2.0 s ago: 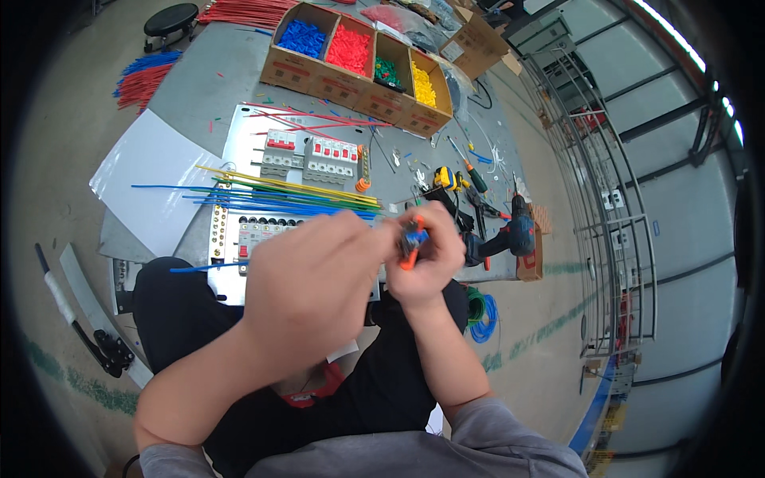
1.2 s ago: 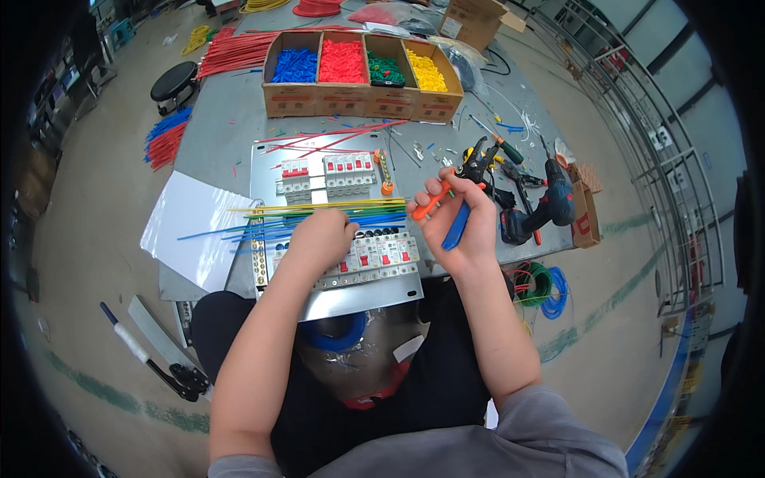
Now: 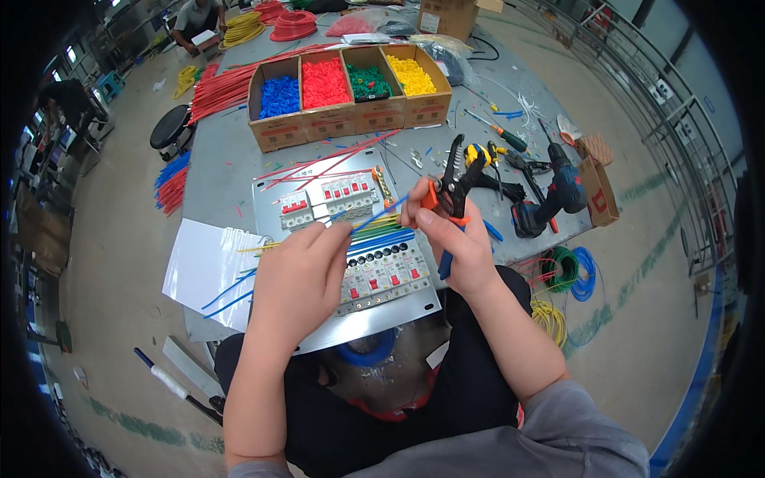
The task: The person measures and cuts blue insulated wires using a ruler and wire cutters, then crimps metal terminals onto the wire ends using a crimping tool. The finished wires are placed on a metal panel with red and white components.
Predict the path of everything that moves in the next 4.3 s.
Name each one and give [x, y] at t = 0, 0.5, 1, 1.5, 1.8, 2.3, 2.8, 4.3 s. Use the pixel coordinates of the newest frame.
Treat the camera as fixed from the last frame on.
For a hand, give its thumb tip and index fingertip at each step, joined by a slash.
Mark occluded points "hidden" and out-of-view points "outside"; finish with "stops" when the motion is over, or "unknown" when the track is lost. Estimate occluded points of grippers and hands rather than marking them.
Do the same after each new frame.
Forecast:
orange and blue wire stripper: [448, 201] [396, 235] [406, 266] [403, 273] [405, 274] [407, 277] [402, 254] [463, 186]
blue insulated wire: [351, 232] [282, 279] [269, 274] [269, 279] [269, 282] [269, 284] [267, 304] hidden
left hand: [339, 245]/[343, 231] [375, 263]/[368, 253] [365, 283]/[365, 267] [357, 302]/[370, 269] [358, 303]/[372, 271] [356, 303]/[376, 275] [354, 270]/[360, 252] [358, 219]/[359, 211]
right hand: [422, 212]/[412, 197] [372, 252]/[372, 234] [390, 273]/[380, 238] [404, 266]/[388, 226] [403, 267]/[386, 227] [385, 268]/[382, 233] [382, 249]/[391, 231] [449, 189]/[439, 176]

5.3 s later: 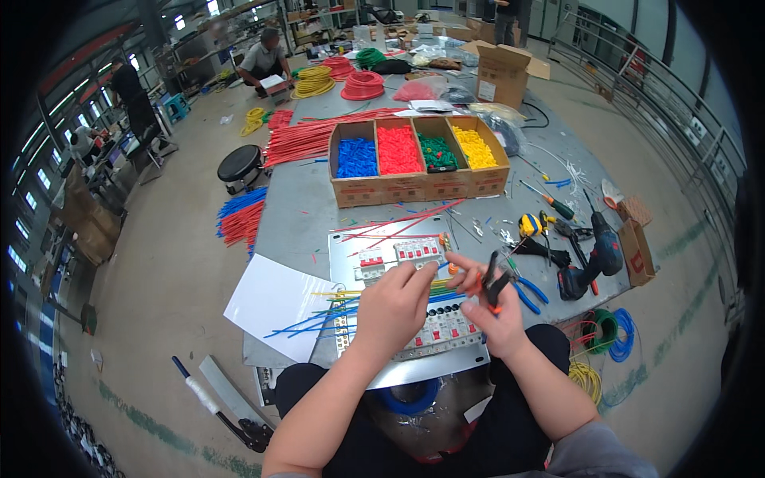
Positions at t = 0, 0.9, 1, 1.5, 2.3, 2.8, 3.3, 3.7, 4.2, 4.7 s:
orange and blue wire stripper: [490, 288] [506, 276] [509, 277] [506, 279] [511, 283] [521, 286] [510, 282] [466, 292] [472, 296] [468, 290]
blue insulated wire: [359, 304] [296, 390] [315, 402] [336, 401] hidden hidden [322, 384] [334, 306] [355, 312] [362, 309]
left hand: [426, 282]/[428, 269] [429, 477]/[461, 442] [440, 475]/[460, 439] [452, 472]/[442, 438] [468, 472]/[453, 435] outside/[445, 466] [424, 328]/[413, 300] [412, 298]/[415, 289] [418, 312]/[423, 301] [432, 304]/[435, 292]
right hand: [464, 308]/[468, 290] [476, 288]/[481, 269] [480, 290]/[485, 271] [476, 294]/[482, 274] [478, 298]/[485, 275] [492, 301]/[502, 278] [485, 288]/[494, 260] [465, 294]/[460, 258] [466, 302]/[464, 264] [465, 295]/[461, 258]

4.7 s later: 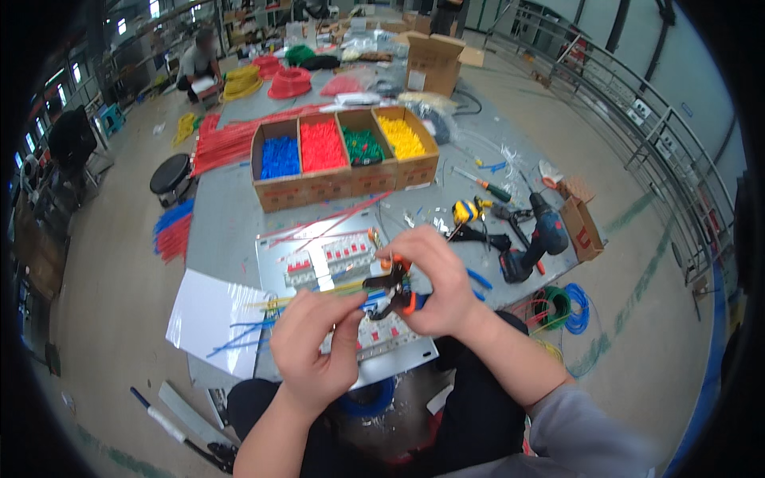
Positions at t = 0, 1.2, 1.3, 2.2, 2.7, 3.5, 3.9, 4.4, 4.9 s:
orange and blue wire stripper: [398, 288] [397, 295] [398, 296] [394, 281] [454, 210] [391, 285] [394, 285] [430, 234] [451, 215]
blue insulated wire: [281, 321] [290, 319] [290, 319] [281, 329] [274, 321] [290, 332] [289, 332] [285, 324] [297, 327]
left hand: [357, 309]/[358, 296] [364, 315]/[357, 309] [365, 316]/[359, 308] [357, 304]/[356, 288] [334, 273]/[333, 267] [361, 302]/[371, 288] [362, 308]/[373, 291] [360, 294]/[362, 279] [347, 298]/[346, 297]
right hand: [397, 293]/[385, 254] [397, 290]/[381, 260] [398, 292]/[380, 261] [376, 284]/[385, 267] [442, 205]/[437, 201] [385, 296]/[372, 265] [388, 293]/[376, 263] [392, 245]/[399, 248] [441, 209]/[432, 207]

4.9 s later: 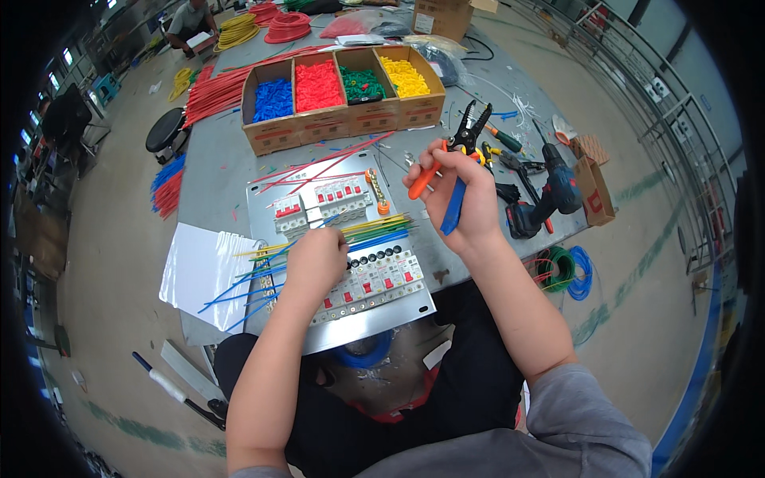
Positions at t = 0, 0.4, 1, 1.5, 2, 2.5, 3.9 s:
orange and blue wire stripper: [454, 159] [454, 152] [449, 152] [463, 145] [389, 194] [425, 194] [388, 280]
bunch of blue insulated wires: [353, 246] [353, 246] [327, 237] [315, 225] [306, 266] [287, 284] [294, 309]
left hand: [340, 247]/[339, 247] [342, 256]/[339, 252] [346, 249]/[341, 243] [337, 223]/[326, 228] [361, 264]/[347, 264] [368, 276]/[341, 274] [338, 310]/[349, 291]
right hand: [443, 152]/[433, 149] [441, 152]/[431, 148] [430, 156]/[423, 150] [433, 151]/[436, 141] [366, 212]/[361, 200] [390, 219]/[385, 184] [376, 266]/[364, 236]

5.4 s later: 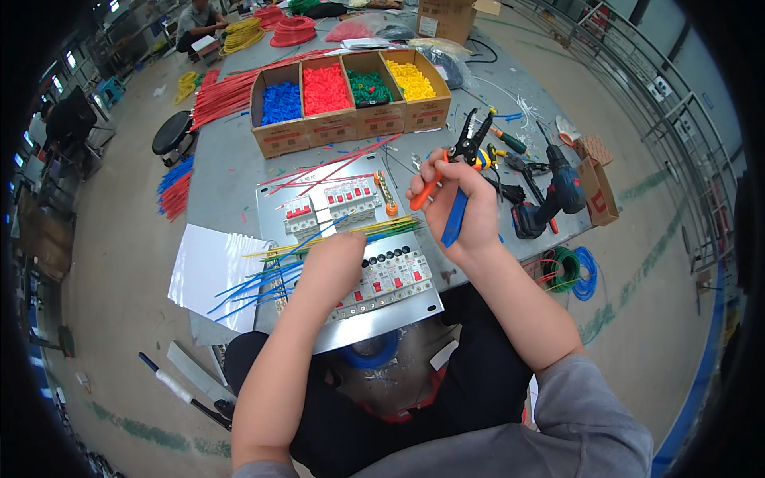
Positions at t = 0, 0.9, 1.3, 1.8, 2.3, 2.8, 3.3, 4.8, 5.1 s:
orange and blue wire stripper: [454, 167] [394, 223] [387, 253] [393, 266] [397, 265] [396, 266] [381, 245] [410, 246] [401, 262]
bunch of blue insulated wires: [299, 268] [280, 276] [284, 289] [294, 293] [296, 294] [294, 294] [278, 281] [291, 255] [291, 255]
left hand: [346, 259]/[356, 245] [319, 252]/[306, 251] [338, 292]/[354, 273] [343, 305]/[358, 279] [341, 311]/[359, 276] [340, 308]/[359, 274] [322, 279]/[338, 250] [364, 286]/[365, 263] [370, 290]/[366, 274]
right hand: [446, 162]/[437, 163] [383, 239]/[380, 208] [386, 263]/[375, 227] [393, 264]/[378, 231] [392, 258]/[376, 229] [392, 259]/[377, 230] [366, 249]/[377, 230] [397, 251]/[389, 214] [392, 258]/[383, 227]

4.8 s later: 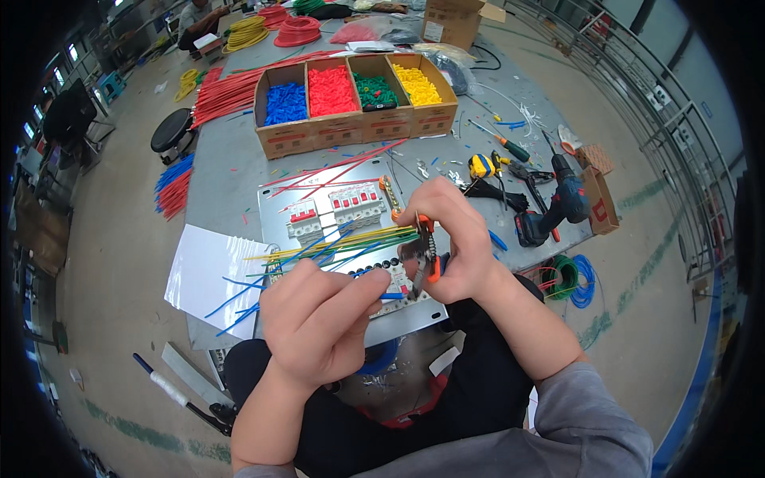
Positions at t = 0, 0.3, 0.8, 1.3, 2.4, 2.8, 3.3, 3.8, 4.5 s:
orange and blue wire stripper: [426, 255] [418, 270] [420, 272] [427, 275] [457, 190] [468, 198] [462, 219] [447, 234] [455, 243]
bunch of blue insulated wires: [287, 270] [287, 270] [287, 270] [287, 270] [277, 293] [283, 291] [282, 293] [278, 290] [291, 280]
left hand: [380, 295]/[385, 272] [385, 299]/[385, 283] [381, 300]/[383, 282] [376, 307]/[394, 285] [381, 251]/[366, 257] [380, 258]/[369, 259] [372, 270]/[371, 264] [362, 266]/[362, 261] [285, 309]/[287, 256]
right hand: [410, 259]/[406, 222] [406, 266]/[401, 235] [404, 257]/[403, 234] [409, 260]/[409, 236] [452, 183]/[439, 180] [443, 192]/[450, 181] [452, 225]/[458, 205] [434, 236]/[436, 213] [336, 291]/[339, 264]

